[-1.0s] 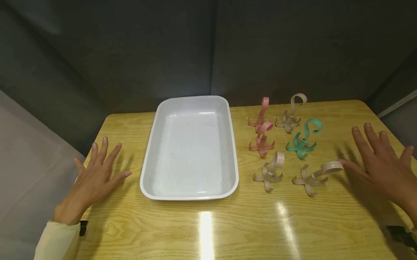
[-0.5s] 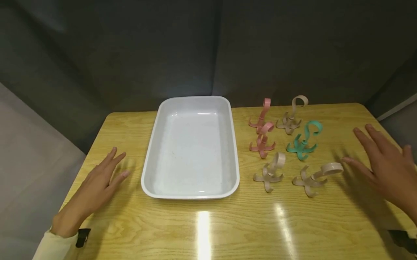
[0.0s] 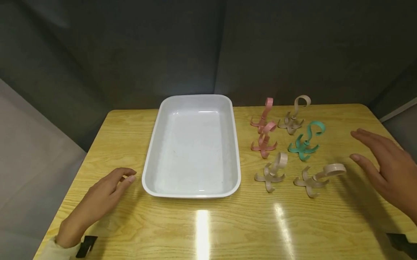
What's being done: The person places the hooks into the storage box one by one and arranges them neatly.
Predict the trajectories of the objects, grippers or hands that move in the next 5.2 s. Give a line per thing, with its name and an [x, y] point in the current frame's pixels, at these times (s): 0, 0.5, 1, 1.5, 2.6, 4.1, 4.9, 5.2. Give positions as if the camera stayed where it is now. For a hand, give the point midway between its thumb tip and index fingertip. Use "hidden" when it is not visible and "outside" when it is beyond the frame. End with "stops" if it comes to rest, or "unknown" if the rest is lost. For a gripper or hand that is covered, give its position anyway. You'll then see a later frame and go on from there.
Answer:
beige plastic four-prong hook: [317, 178] [317, 178] [317, 178] [317, 178] [316, 179] [319, 177] [324, 168] [327, 164]
left hand: [144, 173] [153, 181] stops
right hand: [355, 140] [350, 147] [340, 159] [337, 169] [333, 169] [338, 171] [346, 155] [352, 150]

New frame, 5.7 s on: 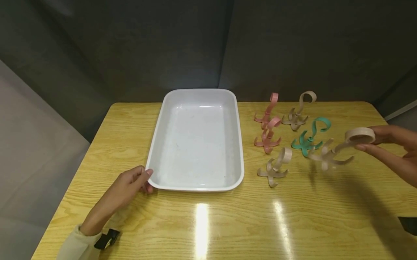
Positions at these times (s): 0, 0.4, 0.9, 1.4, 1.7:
beige plastic four-prong hook: [334, 152] [334, 146] [326, 135] [311, 124] [306, 115]
right hand: [360, 134] [359, 126] [349, 115] [335, 107] [331, 101]

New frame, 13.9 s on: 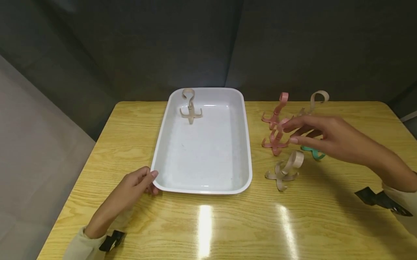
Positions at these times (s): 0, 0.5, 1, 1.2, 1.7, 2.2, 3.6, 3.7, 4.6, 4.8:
beige plastic four-prong hook: [285, 171] [285, 171] [285, 171] [285, 171] [285, 171] [286, 171] [292, 163] [291, 163] [285, 150] [282, 147]
right hand: [292, 135] [296, 144] [293, 153] [292, 155] [292, 159] [294, 159] [300, 150] [300, 148] [296, 135] [293, 130]

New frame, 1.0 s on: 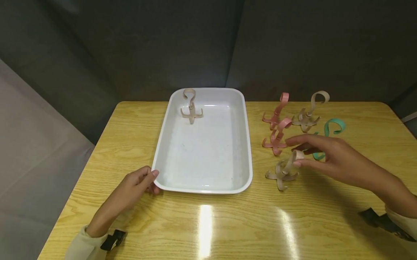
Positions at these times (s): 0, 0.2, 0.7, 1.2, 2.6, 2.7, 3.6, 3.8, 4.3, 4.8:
beige plastic four-prong hook: [286, 171] [286, 171] [286, 171] [286, 170] [292, 163] [292, 163] [286, 150] [282, 147] [270, 132] [255, 117]
right hand: [293, 153] [292, 155] [293, 159] [294, 159] [300, 150] [300, 148] [297, 135] [293, 130] [278, 115] [261, 99]

